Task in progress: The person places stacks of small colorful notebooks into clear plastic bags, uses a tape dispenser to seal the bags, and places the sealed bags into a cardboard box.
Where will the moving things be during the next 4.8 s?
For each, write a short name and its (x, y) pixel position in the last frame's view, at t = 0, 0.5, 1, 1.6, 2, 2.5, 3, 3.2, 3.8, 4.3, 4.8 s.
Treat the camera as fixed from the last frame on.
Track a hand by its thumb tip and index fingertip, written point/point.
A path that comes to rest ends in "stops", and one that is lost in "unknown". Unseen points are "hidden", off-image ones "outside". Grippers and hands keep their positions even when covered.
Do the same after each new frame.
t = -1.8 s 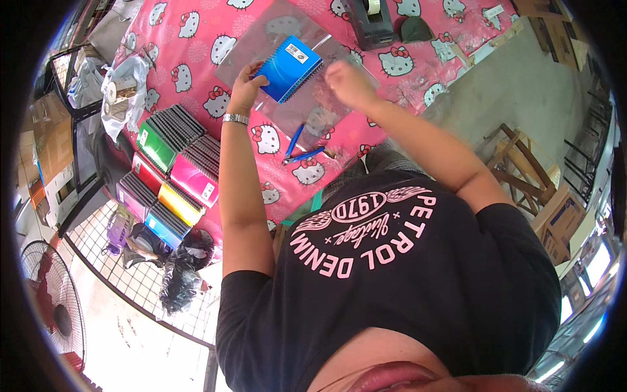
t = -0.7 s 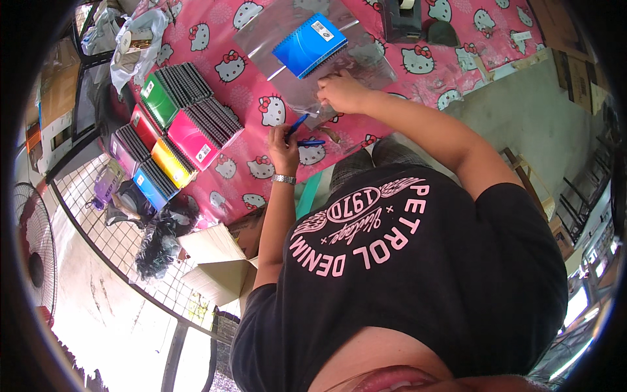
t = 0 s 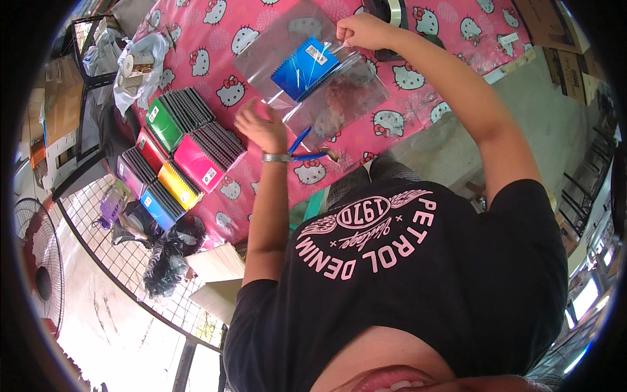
clear plastic bag: (318, 76) (312, 80) (306, 79) (286, 62) (287, 59) (286, 61) (285, 59) (282, 59) (298, 70) (301, 73) (309, 64)
left hand: (279, 106)/(273, 99) (339, 106)/(323, 83) (333, 107)/(315, 81) (315, 96)/(314, 79) (303, 87)/(306, 82) (303, 86)/(305, 83) (303, 85)/(306, 82) (301, 86)/(303, 82) (296, 88)/(272, 69) (299, 84)/(288, 67) (295, 80)/(292, 78)
right hand: (345, 45)/(341, 40) (326, 43)/(304, 46) (291, 68)/(290, 64) (278, 40)/(277, 38) (277, 36)/(273, 33) (269, 30)/(263, 30) (270, 33)/(265, 34) (270, 38)/(261, 37) (305, 81)/(302, 78) (312, 62)/(307, 57) (305, 118)/(298, 86)

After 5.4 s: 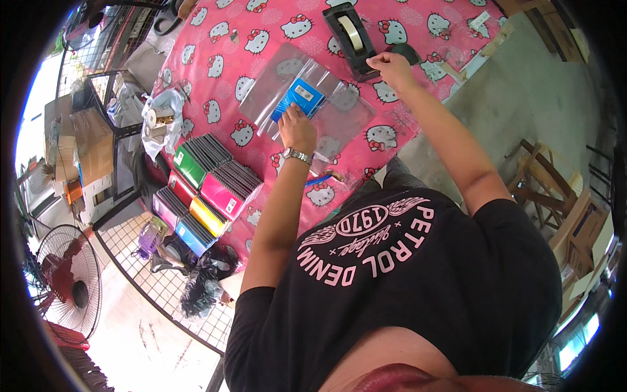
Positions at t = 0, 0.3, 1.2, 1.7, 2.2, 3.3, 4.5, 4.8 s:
stack of small spiral notebooks with blue cover: (299, 101) (300, 101) (298, 107) (301, 101) (323, 120) (326, 121) (331, 114) (328, 114)
clear plastic bag: (303, 96) (303, 97) (298, 103) (301, 106) (323, 120) (327, 119) (331, 112) (328, 113)
left hand: (303, 111)/(292, 107) (306, 121)/(292, 104) (306, 135)/(296, 122) (258, 90)/(281, 99) (295, 120)/(305, 107) (316, 136)/(319, 124) (318, 123)/(315, 110) (318, 122)/(311, 106)
right hand: (368, 62)/(371, 66) (368, 96)/(370, 96) (315, 100)/(321, 86) (326, 100)/(319, 108) (343, 112)/(332, 97) (336, 136)/(330, 125) (370, 90)/(369, 92) (314, 110)/(322, 102)

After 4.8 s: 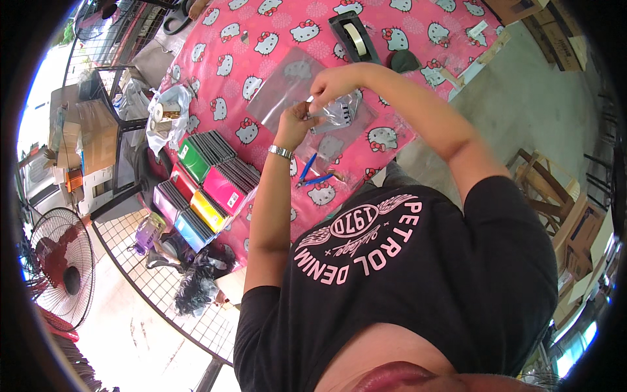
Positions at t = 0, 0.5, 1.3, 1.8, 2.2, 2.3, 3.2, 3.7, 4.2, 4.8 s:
stack of small spiral notebooks with blue cover: (333, 113) (320, 131) (325, 130) (326, 133) (326, 139) (326, 140) (324, 126) (325, 129) (328, 129) (376, 30)
clear plastic bag: (333, 112) (320, 131) (325, 130) (326, 133) (326, 139) (326, 140) (324, 126) (325, 129) (328, 129) (375, 21)
left hand: (322, 121)/(317, 105) (315, 141)/(315, 137) (301, 134)/(297, 128) (312, 134)/(313, 120) (314, 141)/(314, 128) (315, 146)/(317, 132) (317, 137)/(311, 133) (315, 135)/(307, 123) (316, 132)/(309, 121) (288, 138)/(281, 128)
right hand: (320, 107)/(327, 101) (317, 130)/(303, 111) (328, 119)/(322, 100) (328, 123)/(320, 117) (341, 130)/(328, 125) (344, 134)/(331, 126) (363, 68)/(366, 69) (375, 92)/(375, 96) (328, 121)/(332, 106) (390, 23)/(399, 8)

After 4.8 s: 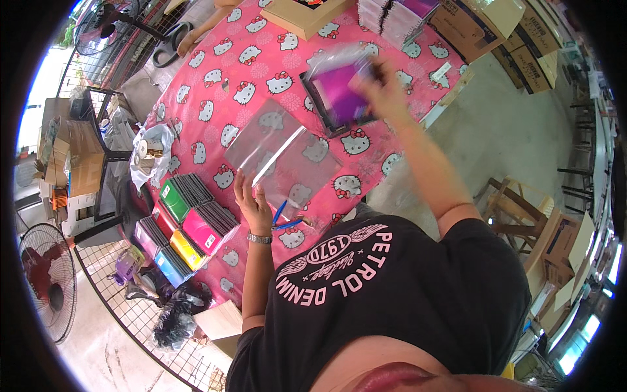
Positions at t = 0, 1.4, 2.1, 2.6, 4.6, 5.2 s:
stack of assorted color spiral notebooks: hidden (155, 221) (152, 230) (138, 252) (236, 279) (240, 271)
left hand: (262, 185)/(256, 175) (156, 238)/(149, 237) (140, 240)/(146, 232) (140, 258)/(138, 251) (222, 304)/(223, 276) (228, 294)/(232, 270)
right hand: (355, 81)/(365, 64) (169, 209)/(172, 197) (150, 230)/(151, 213) (135, 251)/(133, 236) (203, 302)/(197, 302) (196, 276)/(197, 266)

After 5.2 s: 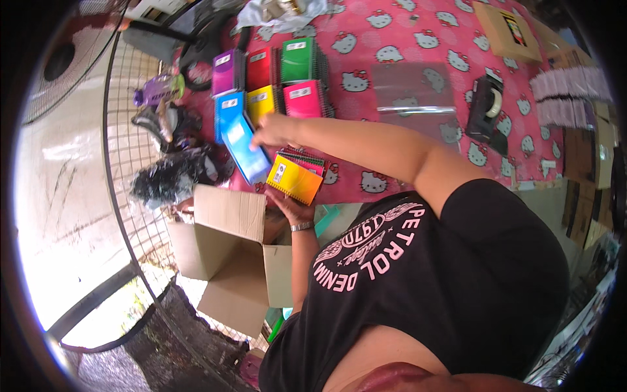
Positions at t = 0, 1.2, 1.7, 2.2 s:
stack of assorted color spiral notebooks: (296, 176) (402, 140) (406, 136) (411, 108)
left hand: (267, 191)/(284, 170) (406, 147)/(399, 123) (395, 149)/(398, 127) (403, 104)/(398, 95)
right hand: (251, 148)/(256, 140) (409, 146)/(419, 124) (421, 146)/(431, 116) (431, 106)/(428, 113)

